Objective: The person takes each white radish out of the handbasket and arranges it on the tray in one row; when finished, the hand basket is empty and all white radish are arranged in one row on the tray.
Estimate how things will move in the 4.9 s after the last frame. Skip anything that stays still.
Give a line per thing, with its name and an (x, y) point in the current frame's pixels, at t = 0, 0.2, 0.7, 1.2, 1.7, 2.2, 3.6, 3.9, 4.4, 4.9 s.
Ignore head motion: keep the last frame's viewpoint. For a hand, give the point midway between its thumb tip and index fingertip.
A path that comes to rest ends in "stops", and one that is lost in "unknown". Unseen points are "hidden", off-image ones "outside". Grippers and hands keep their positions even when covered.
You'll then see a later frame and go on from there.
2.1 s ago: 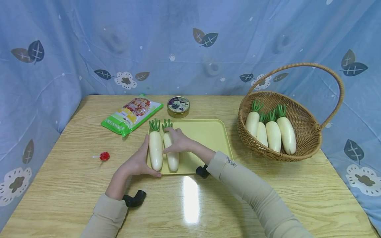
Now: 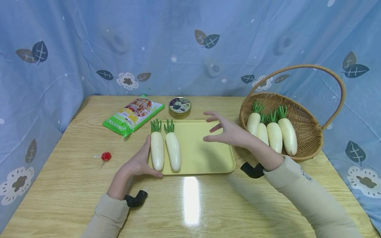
right hand: (204, 125) (211, 123) (231, 116) (248, 113) (266, 107) (275, 106) (285, 112) (284, 117) (288, 121) (288, 123)

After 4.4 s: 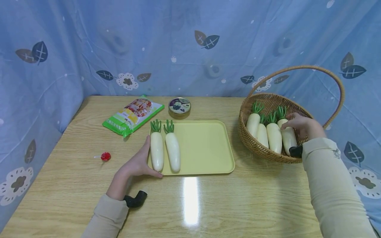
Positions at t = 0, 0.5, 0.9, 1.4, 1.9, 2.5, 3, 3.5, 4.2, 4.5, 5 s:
white radish with green top: (288, 136) (289, 135) (289, 133) (289, 128) (288, 124) (286, 125) (279, 129) (267, 131) (250, 136) (239, 139) (225, 144)
right hand: (287, 122) (288, 123) (288, 120) (289, 113) (289, 107) (287, 107) (280, 110) (271, 115) (250, 120) (239, 122) (222, 128)

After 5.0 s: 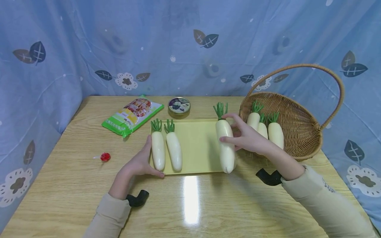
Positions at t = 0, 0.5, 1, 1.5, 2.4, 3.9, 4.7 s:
white radish with green top: (226, 144) (214, 145) (204, 146) (196, 147) (186, 151) stops
right hand: (222, 128) (210, 130) (200, 131) (192, 133) (181, 138) (176, 139) (181, 133)

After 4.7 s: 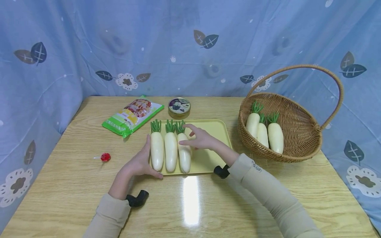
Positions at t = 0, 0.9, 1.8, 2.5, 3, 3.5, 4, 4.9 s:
right hand: (182, 134) (195, 124) (225, 114) (255, 107) (265, 106) (269, 110) (271, 115) (272, 126)

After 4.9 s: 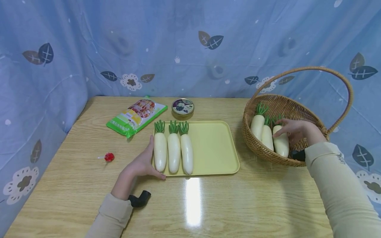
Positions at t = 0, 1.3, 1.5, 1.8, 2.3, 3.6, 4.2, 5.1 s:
white radish with green top: (281, 140) (281, 131) (281, 129) (282, 128) (283, 128) (278, 132) (267, 138) (245, 143)
right hand: (277, 129) (278, 118) (277, 116) (279, 114) (279, 112) (272, 113) (261, 118) (238, 123)

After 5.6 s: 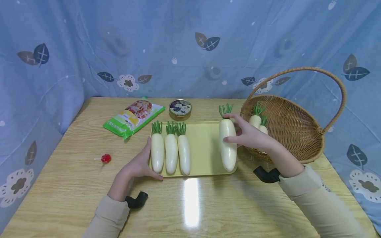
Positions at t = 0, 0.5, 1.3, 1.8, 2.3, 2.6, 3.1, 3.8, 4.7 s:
white radish with green top: (228, 143) (221, 145) (212, 149) (206, 152) (200, 152) stops
right hand: (225, 127) (217, 130) (208, 135) (202, 139) (197, 140) (195, 141) stops

